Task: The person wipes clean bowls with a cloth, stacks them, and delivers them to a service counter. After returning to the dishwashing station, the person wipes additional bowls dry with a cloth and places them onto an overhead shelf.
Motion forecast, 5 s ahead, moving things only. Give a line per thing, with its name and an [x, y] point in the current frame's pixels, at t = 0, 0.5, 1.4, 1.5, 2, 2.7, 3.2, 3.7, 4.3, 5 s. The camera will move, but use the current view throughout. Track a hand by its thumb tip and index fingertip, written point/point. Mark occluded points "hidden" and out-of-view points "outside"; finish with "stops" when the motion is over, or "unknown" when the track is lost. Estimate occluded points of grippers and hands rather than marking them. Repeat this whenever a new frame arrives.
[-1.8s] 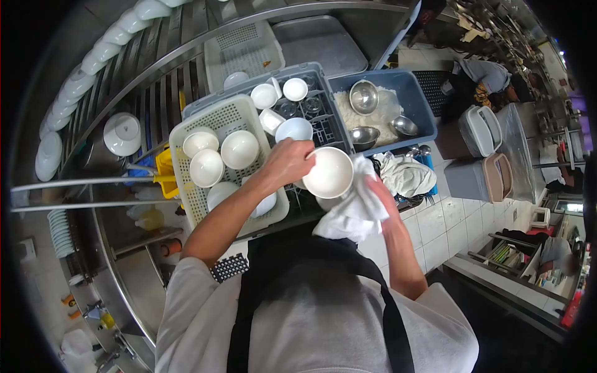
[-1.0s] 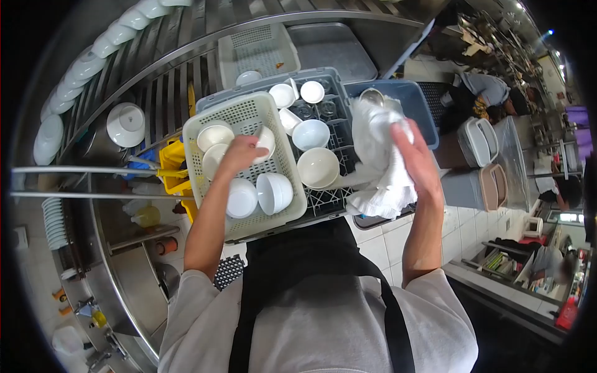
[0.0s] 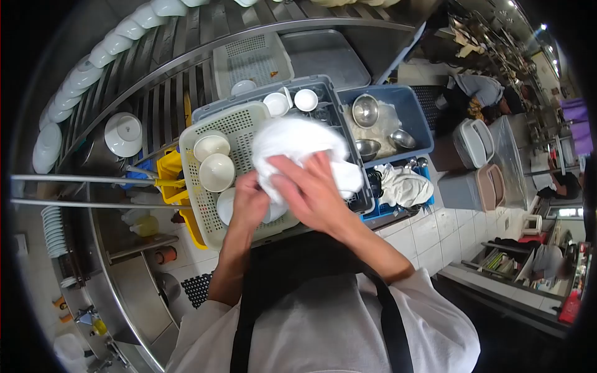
white drying cloth: [298, 154] [325, 222] [383, 222] [378, 229] [388, 211] [353, 202] [338, 199] [367, 182] [317, 230] [324, 221]
cream ceramic bowl: [276, 168] [304, 198] [352, 222] [350, 201] [327, 173] [317, 177] [304, 177] stops
cream ceramic bowl: [216, 173] [216, 173] [216, 173] [216, 173] [216, 173] [216, 173] [216, 173] [229, 163] [282, 194] [256, 199]
left hand: [270, 167]/[271, 155] [282, 194]/[294, 170] [341, 204]/[334, 202] [344, 186]/[333, 190] [326, 163]/[321, 153] [307, 164]/[303, 156] [268, 150]/[266, 135] [218, 160]/[221, 159] [246, 197]/[256, 178] [228, 200]/[246, 167]
right hand: [293, 172]/[289, 150] [315, 229]/[307, 205] [376, 190]/[362, 193] [377, 183]/[358, 186] [383, 180]/[380, 196] [328, 184]/[340, 171] [330, 182]/[338, 169] [377, 170]/[384, 154] [305, 178]/[291, 173] [312, 197]/[311, 177]

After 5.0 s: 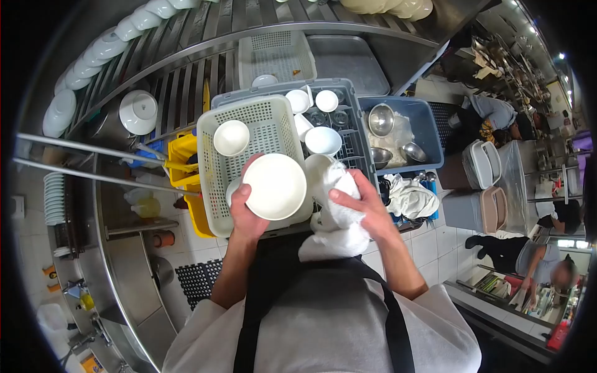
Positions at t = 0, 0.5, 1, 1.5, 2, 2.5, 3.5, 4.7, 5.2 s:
white drying cloth: [339, 216] [332, 200] [352, 235] [350, 185] [300, 194] [303, 233] [396, 204] [294, 178] [311, 192]
cream ceramic bowl: [274, 186] [292, 183] [266, 137] stops
cream ceramic bowl: [231, 138] [231, 138] [233, 138] [228, 136] [261, 178] [271, 188] [259, 125] [263, 130] [263, 130]
pale blue-white bowl: [277, 194] [277, 194] [277, 194] [277, 194] [277, 194] [277, 194] [277, 194] hidden [289, 199]
left hand: [247, 183]/[268, 154] [282, 166]/[271, 175] [245, 127]/[232, 127] [209, 134]/[217, 130] [233, 199]/[240, 175] [280, 196]/[267, 164] [243, 126]/[233, 128] [279, 207]/[283, 202] [268, 213]/[276, 203]
right hand: [330, 190]/[330, 172] [336, 162]/[329, 162] [359, 262]/[359, 228] [354, 186]/[361, 158] [296, 153]/[268, 158] [274, 202]/[276, 192] [431, 180]/[406, 170] [274, 203]/[270, 182] [314, 169]/[293, 170]

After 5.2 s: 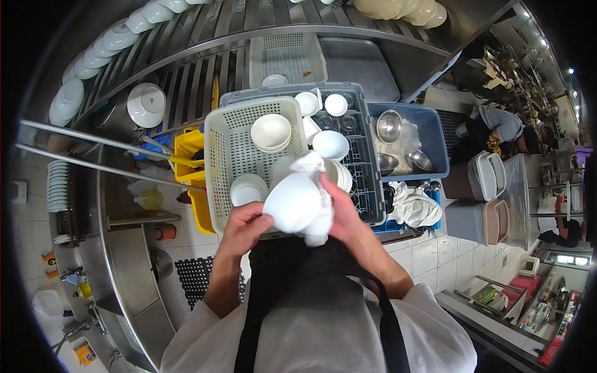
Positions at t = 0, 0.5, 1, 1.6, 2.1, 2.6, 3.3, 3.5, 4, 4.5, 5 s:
white drying cloth: [316, 198] [293, 203] [343, 215] [373, 212] [364, 169] [320, 160] [337, 197] [309, 200] [329, 200] [364, 185] [396, 233]
pale blue-white bowl: [293, 202] [270, 208] [283, 186] [342, 187] [334, 139] [333, 140] [333, 140] [333, 140] [333, 140] [333, 140] hidden
pale blue-white bowl: [284, 170] [284, 170] [284, 170] [284, 170] [284, 170] [288, 158] [295, 187] [286, 183] [284, 181] [333, 193] [334, 138]
left hand: [272, 217]/[280, 207] [263, 191]/[275, 178] [260, 183]/[276, 155] [338, 172]/[324, 180] [293, 210]/[286, 201] [289, 194]/[290, 182] [266, 188]/[281, 177] [264, 178]/[288, 170] [270, 179]/[278, 156] [324, 174]/[314, 179] [329, 129]/[321, 120]
right hand: [321, 175]/[299, 174] [297, 242]/[281, 222] [349, 199]/[344, 182] [375, 193]/[364, 184] [345, 137]/[355, 132] [308, 180]/[304, 167] [322, 181]/[312, 174] [300, 223]/[295, 205] [310, 191]/[306, 187] [357, 169]/[345, 167] [414, 217]/[393, 218]

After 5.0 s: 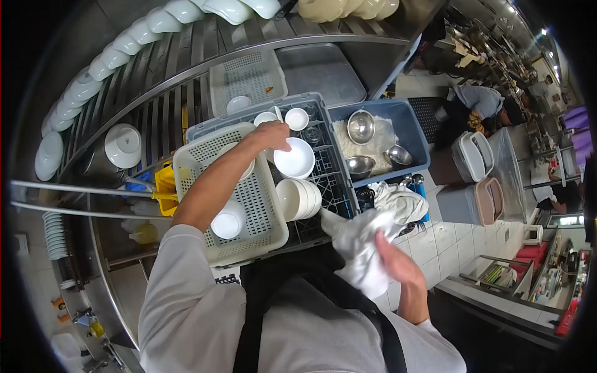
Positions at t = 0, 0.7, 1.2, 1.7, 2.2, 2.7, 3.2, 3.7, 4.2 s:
white drying cloth: [364, 247] [343, 255] [276, 242] [299, 243] [320, 219] [361, 241] [294, 230] [248, 245] [259, 248]
pale blue-white bowl: [228, 219] [225, 218] [207, 236] [246, 233] [286, 187] [298, 157] [274, 167] hidden hidden
pale blue-white bowl: hidden hidden hidden [226, 213] [226, 213] [226, 213] [227, 210] [202, 249] [190, 259]
left hand: [288, 148]/[280, 140] [240, 231]/[227, 204] [206, 246]/[201, 210] [220, 246]/[234, 203] [276, 175]/[270, 183] [290, 158]/[276, 145] [237, 223]/[231, 194] [203, 253]/[187, 227] [193, 258]/[180, 247]
right hand: [379, 230]/[361, 231] [342, 281]/[333, 269] [259, 251]/[251, 235] [275, 244]/[272, 232] [321, 189]/[307, 180] [396, 229]/[365, 222] [300, 253]/[292, 225] [235, 253]/[226, 234] [236, 231]/[233, 227]

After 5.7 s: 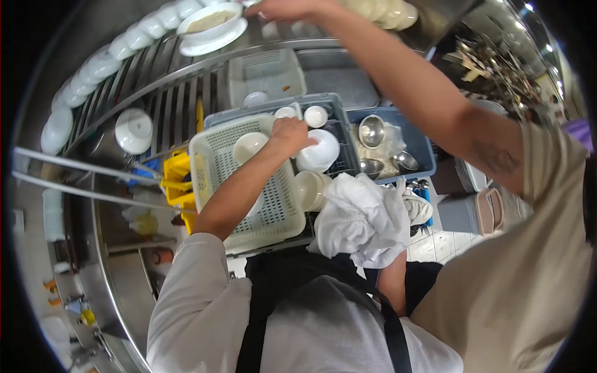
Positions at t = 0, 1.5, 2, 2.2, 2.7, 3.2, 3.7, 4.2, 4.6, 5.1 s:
white drying cloth: [362, 219] [301, 223] [350, 216] [362, 203] [353, 212] stops
cream ceramic bowl: [307, 191] [307, 191] [307, 191] [307, 191] [307, 191] [307, 191] [307, 191] [313, 189] [309, 191] [322, 196]
cream ceramic bowl: [251, 148] [251, 148] [251, 148] [251, 148] [251, 148] [251, 148] [251, 148] [254, 161] [250, 168] [245, 168]
pale blue-white bowl: [251, 202] [284, 208] [324, 187] [325, 140] [320, 146] [324, 145] [324, 151] stops
left hand: [315, 141]/[299, 130] [270, 204]/[285, 179] [326, 171]/[307, 174] [321, 129]/[308, 129] [318, 143]/[299, 135] [308, 107]/[294, 100] [252, 156]/[249, 165] [248, 170]/[250, 164] [245, 178]/[245, 165] [243, 178]/[249, 170]
right hand: [245, 13]/[233, 6] [296, 213]/[296, 199] [359, 188]/[350, 184] [370, 190]/[365, 187] [335, 142]/[344, 141] [329, 145]/[327, 146] [330, 172]/[346, 167] [317, 184]/[336, 181] [330, 196]/[336, 180] [329, 194]/[335, 176]

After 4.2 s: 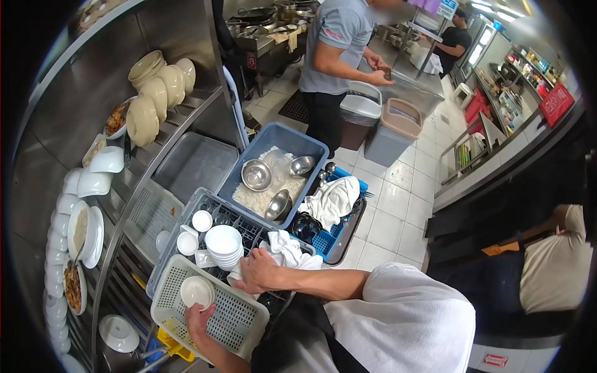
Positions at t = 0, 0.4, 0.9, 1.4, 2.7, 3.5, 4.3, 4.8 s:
cream ceramic bowl: [243, 280] [246, 280] [258, 272] [269, 263] [395, 275] [462, 216] [499, 217] [513, 225]
cream ceramic bowl: hidden hidden [195, 299] [197, 303] [400, 283] [465, 221] [499, 215] [513, 222]
cream ceramic bowl: [197, 293] [199, 302] [193, 308] [192, 317] [419, 293] [473, 222] [508, 210] [521, 215]
cream ceramic bowl: hidden hidden [247, 276] [251, 271] [386, 258] [459, 206] [505, 220] [518, 231]
black doorway curtain panel: hidden hidden hidden hidden [526, 261] [526, 261] [526, 261] [553, 266]
left hand: [200, 303]/[198, 295] [202, 312]/[195, 301] [199, 315]/[199, 304] [196, 319]/[191, 302] [381, 264]/[368, 247] [458, 199]/[452, 200] [506, 210]/[506, 221] [521, 222]/[519, 229]
right hand: [237, 279]/[249, 260] [259, 272]/[252, 255] [259, 268]/[251, 252] [266, 266]/[260, 251] [411, 282]/[408, 260] [470, 217]/[467, 210] [526, 206]/[529, 204] [548, 231]/[550, 238]

